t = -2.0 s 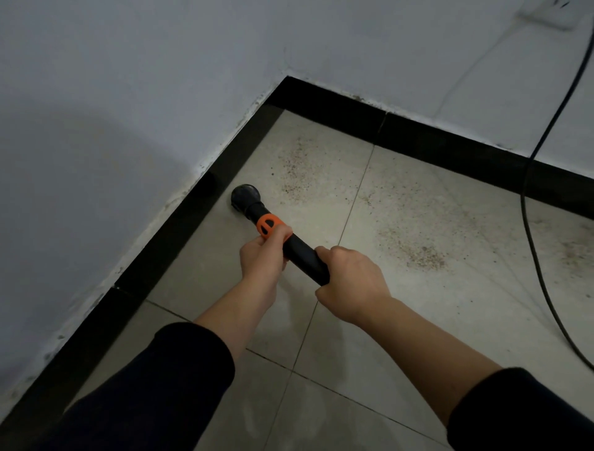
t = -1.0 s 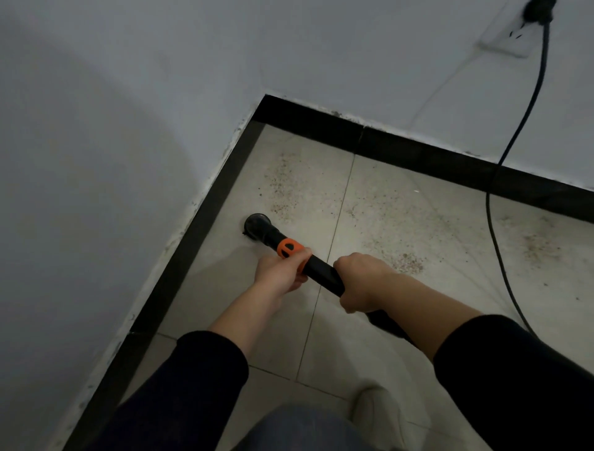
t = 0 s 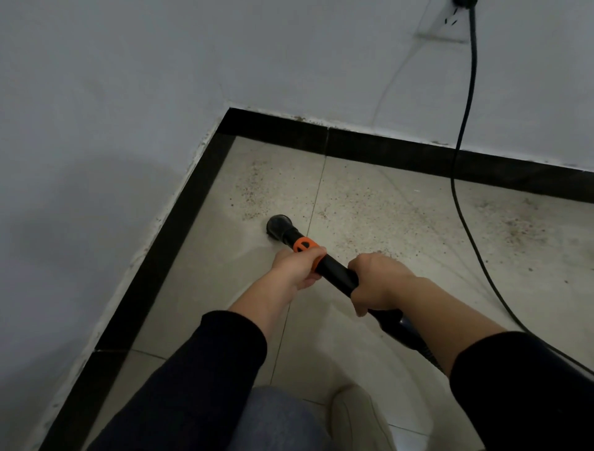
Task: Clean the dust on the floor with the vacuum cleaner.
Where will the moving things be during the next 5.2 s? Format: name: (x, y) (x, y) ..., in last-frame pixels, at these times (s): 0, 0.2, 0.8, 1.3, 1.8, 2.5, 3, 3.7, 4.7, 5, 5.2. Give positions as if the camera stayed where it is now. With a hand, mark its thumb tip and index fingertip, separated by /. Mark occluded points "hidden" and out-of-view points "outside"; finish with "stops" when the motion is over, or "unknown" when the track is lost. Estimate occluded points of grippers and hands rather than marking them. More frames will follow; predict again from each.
black vacuum hose wand with orange collar and round nozzle: (329, 267) (326, 265) (298, 254) (261, 248) (249, 244) (269, 240) (293, 246) (312, 252) (325, 240) (326, 230) (324, 225)
left hand: (325, 247)/(310, 255) (320, 246)/(310, 254) (291, 235)/(288, 245) (253, 231)/(252, 241) (241, 228)/(243, 237) (262, 224)/(264, 231) (287, 228)/(289, 237) (309, 234)/(311, 244) (325, 223)/(327, 229) (326, 213)/(326, 219) (321, 207)/(320, 213)
right hand: (356, 309)/(354, 285) (352, 303)/(349, 282) (324, 281)/(320, 269) (286, 268)/(282, 259) (276, 264)/(270, 253) (291, 264)/(290, 254) (312, 275)/(315, 263) (315, 282)/(337, 278) (326, 257)/(333, 242) (330, 251)/(332, 237) (330, 246)/(329, 232)

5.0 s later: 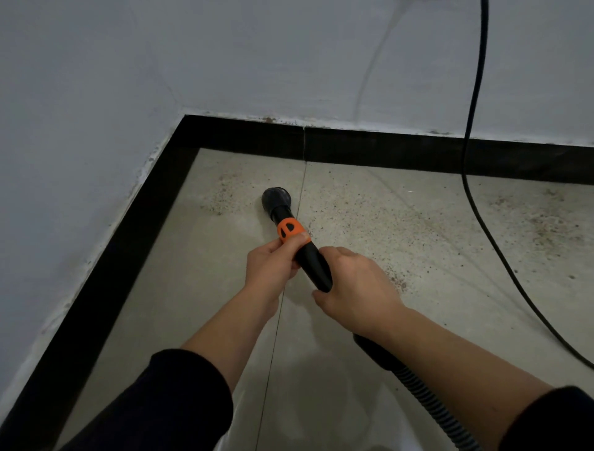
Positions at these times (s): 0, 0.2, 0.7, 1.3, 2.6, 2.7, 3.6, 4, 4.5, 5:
black vacuum hose wand with orange collar and round nozzle: (308, 255) (305, 249) (274, 246) (236, 245) (228, 219) (229, 220) (260, 224) (280, 225) (309, 233) (291, 235)
left hand: (306, 233)/(307, 240) (298, 225)/(299, 233) (263, 225)/(262, 232) (223, 225)/(226, 227) (215, 203)/(219, 205) (217, 204)/(221, 206) (248, 207)/(254, 210) (268, 207)/(275, 211) (297, 213)/(303, 215) (279, 217)/(283, 218)
right hand: (315, 284)/(317, 264) (315, 276)/(312, 258) (287, 273)/(283, 255) (248, 269)/(244, 251) (240, 236)/(228, 213) (241, 237)/(230, 215) (274, 243)/(265, 222) (295, 245)/(285, 226) (322, 254)/(315, 233) (299, 259)/(300, 239)

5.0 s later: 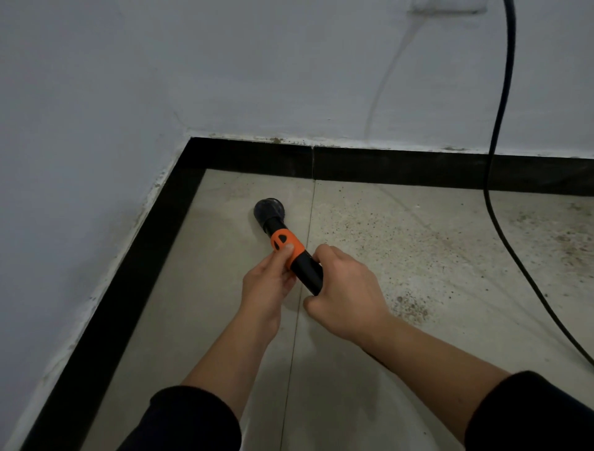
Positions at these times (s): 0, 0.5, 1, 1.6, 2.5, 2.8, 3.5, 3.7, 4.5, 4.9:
black vacuum hose wand with orange collar and round nozzle: (304, 266) (258, 271) (256, 286) (292, 257) (243, 226) (242, 219) (262, 218) (275, 217) (325, 224) (302, 229)
left hand: (292, 246)/(296, 247) (242, 252)/(245, 254) (240, 265)/(241, 276) (281, 233)/(276, 242) (228, 206)/(228, 213) (229, 200)/(231, 206) (249, 199)/(252, 206) (262, 197)/(266, 207) (312, 201)/(312, 208) (289, 206)/(287, 217)
right hand: (314, 293)/(315, 272) (270, 296)/(266, 275) (279, 308)/(263, 285) (305, 280)/(305, 260) (256, 246)/(247, 229) (248, 239)/(242, 224) (269, 237)/(265, 222) (284, 237)/(280, 222) (334, 245)/(333, 233) (312, 251)/(310, 244)

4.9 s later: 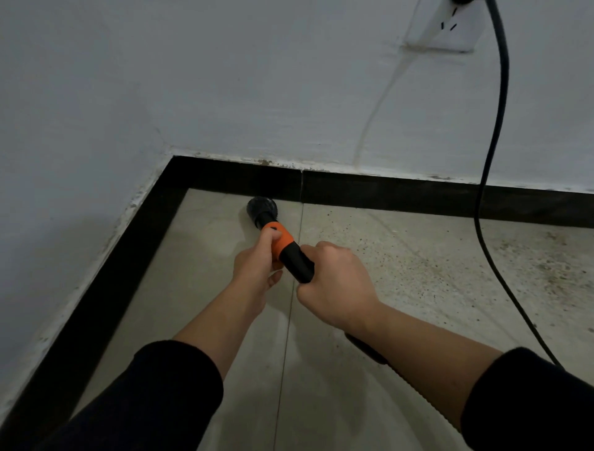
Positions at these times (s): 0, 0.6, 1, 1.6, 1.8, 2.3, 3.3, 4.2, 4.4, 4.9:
black vacuum hose wand with orange collar and round nozzle: (292, 257) (235, 262) (287, 283) (366, 331) (342, 355) (349, 417) outside outside outside outside
left hand: (278, 232)/(275, 243) (217, 240)/(220, 248) (268, 256)/(269, 270) (346, 291)/(343, 305) (326, 309)/(323, 325) (327, 360)/(325, 378) outside outside outside outside
right hand: (304, 281)/(303, 274) (249, 286)/(244, 275) (305, 310)/(299, 298) (377, 371)/(376, 349) (346, 399)/(355, 377) outside/(370, 450) outside outside outside outside

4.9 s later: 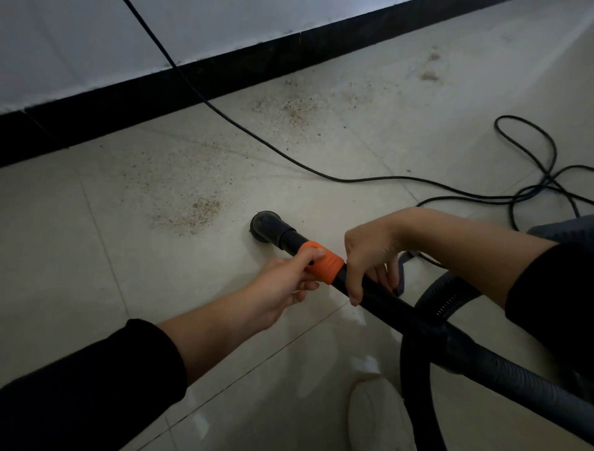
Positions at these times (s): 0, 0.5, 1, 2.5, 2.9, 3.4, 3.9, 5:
black vacuum hose wand with orange collar and round nozzle: (344, 277) (362, 270) (304, 242) (211, 259) (248, 248) (275, 229) (285, 211) (186, 258)
left hand: (326, 250)/(322, 263) (342, 242)/(340, 256) (284, 214)/(286, 229) (186, 234)/(191, 245) (226, 223)/(231, 232) (257, 205)/(261, 214) (269, 186)/(272, 196) (159, 236)/(164, 247)
right hand: (356, 303)/(367, 294) (374, 295)/(384, 287) (308, 261)/(320, 254) (211, 279)/(230, 271) (249, 268)/(266, 261) (275, 247)/(292, 244) (282, 229)/(298, 228) (183, 276)/(202, 270)

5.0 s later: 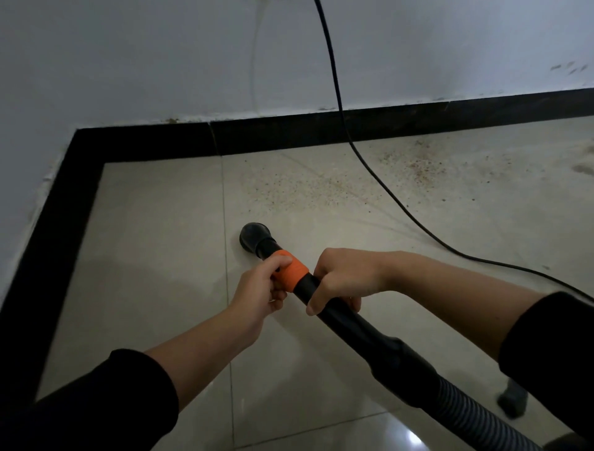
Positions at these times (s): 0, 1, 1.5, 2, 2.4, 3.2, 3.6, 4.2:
black vacuum hose wand with orange collar and round nozzle: (308, 287) (292, 256) (325, 256) (350, 251) (377, 251) (362, 255) (299, 256) (264, 256)
left hand: (289, 258)/(289, 269) (273, 227)/(275, 231) (307, 226)/(310, 231) (333, 223)/(337, 228) (361, 223)/(362, 229) (345, 226)/(348, 231) (280, 228)/(282, 232) (244, 230)/(245, 235)
right hand: (307, 306)/(319, 304) (293, 279)/(305, 264) (326, 278)/(339, 263) (351, 274)/(364, 259) (376, 275)/(400, 261) (363, 278)/(379, 267) (302, 279)/(312, 268) (268, 277)/(277, 265)

